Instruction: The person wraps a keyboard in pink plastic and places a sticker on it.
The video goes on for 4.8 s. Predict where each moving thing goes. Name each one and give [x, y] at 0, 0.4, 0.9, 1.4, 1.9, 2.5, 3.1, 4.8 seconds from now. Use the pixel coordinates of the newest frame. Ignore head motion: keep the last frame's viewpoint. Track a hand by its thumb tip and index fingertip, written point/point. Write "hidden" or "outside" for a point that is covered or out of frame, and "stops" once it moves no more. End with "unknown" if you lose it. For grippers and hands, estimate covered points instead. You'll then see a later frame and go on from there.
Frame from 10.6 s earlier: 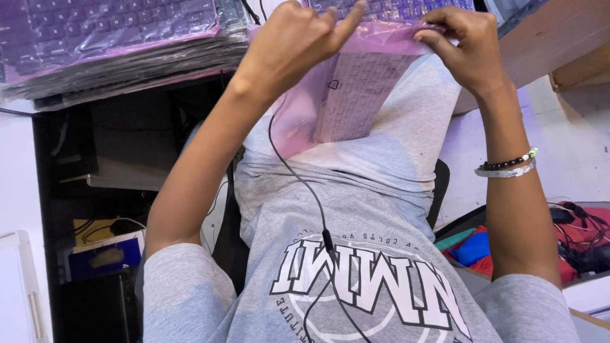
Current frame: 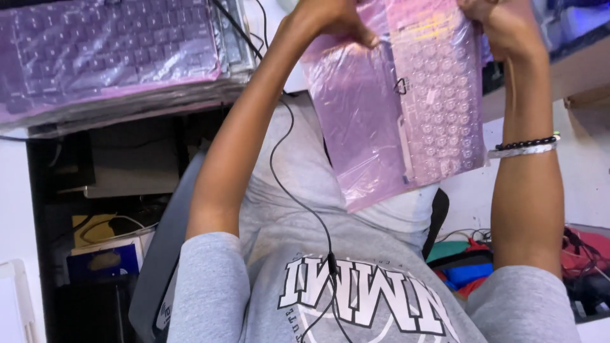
keyboard in pink plastic bag: [405, 95] [399, 67] [396, 47] [398, 31] [398, 44] [389, 31] [390, 25] [396, 23]
left hand: [377, 47]/[365, 11] [305, 10]/[323, 7] outside outside outside outside outside outside
right hand: [452, 13]/[480, 18] outside outside outside outside outside outside unknown

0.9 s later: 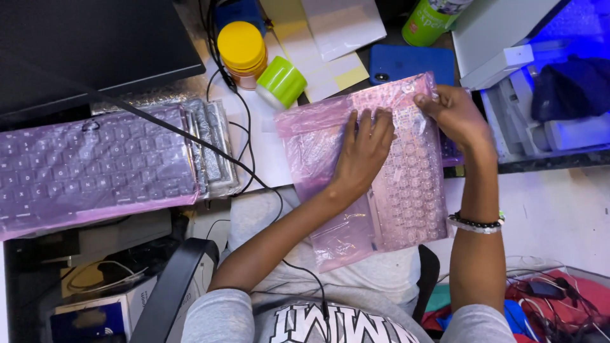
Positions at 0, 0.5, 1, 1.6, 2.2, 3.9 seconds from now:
white sticker sheet: [343, 24] [343, 24] [343, 24] [342, 16] outside [323, 20]
right hand: [423, 99]/[423, 102] [435, 94]/[436, 76] [379, 30]/[398, 36] [364, 22]/[383, 16] outside unknown

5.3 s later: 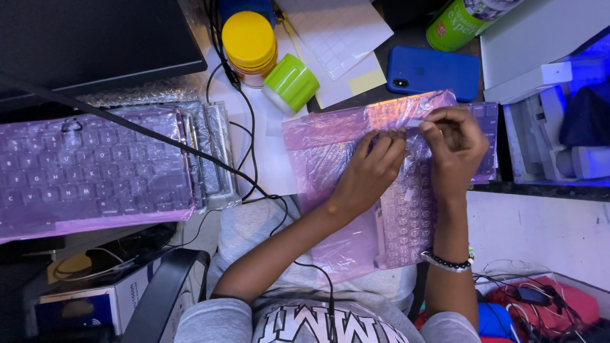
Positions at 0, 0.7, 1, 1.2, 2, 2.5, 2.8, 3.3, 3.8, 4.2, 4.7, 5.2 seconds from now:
small white sticker: [414, 123] [414, 125] [414, 128] [413, 129] [413, 129] [413, 128] [413, 128] [412, 130] [413, 130] [412, 130] [412, 130] [403, 132]
left hand: [405, 153]/[400, 137] [398, 147]/[400, 134] [385, 142]/[401, 124] [389, 137]/[400, 119] [397, 129]/[398, 120] [397, 128]/[399, 120] [396, 128]/[399, 120] [394, 130]/[398, 120] [393, 130]/[397, 121] [393, 129]/[398, 120] [392, 129]/[397, 120] [386, 131]/[399, 125]
right hand: [423, 119]/[431, 120] [420, 123]/[423, 118] [422, 126]/[425, 120] [422, 126]/[424, 120] [419, 126]/[422, 120] [420, 125]/[422, 121] [419, 125]/[422, 120] [419, 125]/[422, 121] [419, 125]/[422, 121] [418, 125]/[421, 121] [418, 126]/[420, 121] [410, 128]/[413, 124]

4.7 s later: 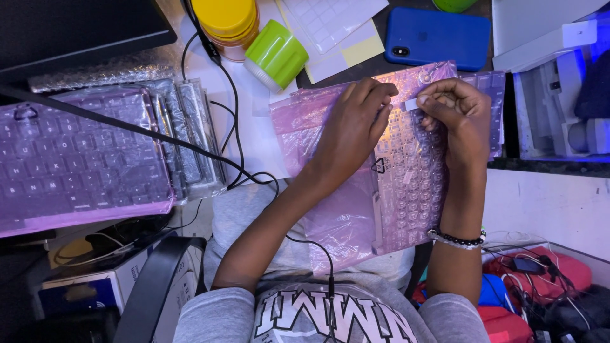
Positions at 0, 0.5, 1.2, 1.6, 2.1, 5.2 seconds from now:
small white sticker: [412, 104] [402, 107] [390, 104] [389, 105] [395, 104] hidden
left hand: [389, 104]/[396, 94] [383, 106]/[398, 99] [375, 113]/[400, 95] [375, 114]/[401, 96] [384, 106]/[400, 98] [388, 105]/[400, 96]
right hand: [419, 99]/[421, 93] [410, 102]/[413, 98] [393, 109]/[396, 102] [396, 108]/[406, 100] [409, 106]/[418, 100] outside

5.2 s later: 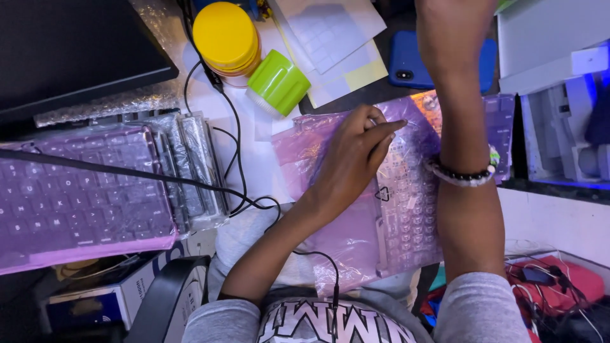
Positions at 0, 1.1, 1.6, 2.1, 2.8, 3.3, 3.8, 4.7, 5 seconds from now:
white sticker sheet: [329, 27] [329, 27] [329, 27] [329, 27] [329, 27] [329, 27] [329, 27] outside outside
left hand: [390, 135]/[402, 125] [377, 141]/[416, 133] [376, 143]/[409, 131] [358, 149]/[410, 132] [381, 142]/[417, 138] [381, 157]/[399, 159] [374, 153]/[403, 149] [371, 151]/[406, 142] [373, 151]/[405, 142]
right hand: outside [428, 128]/[456, 112] [420, 131]/[451, 116] [418, 135]/[446, 119] [437, 103]/[438, 92] unknown

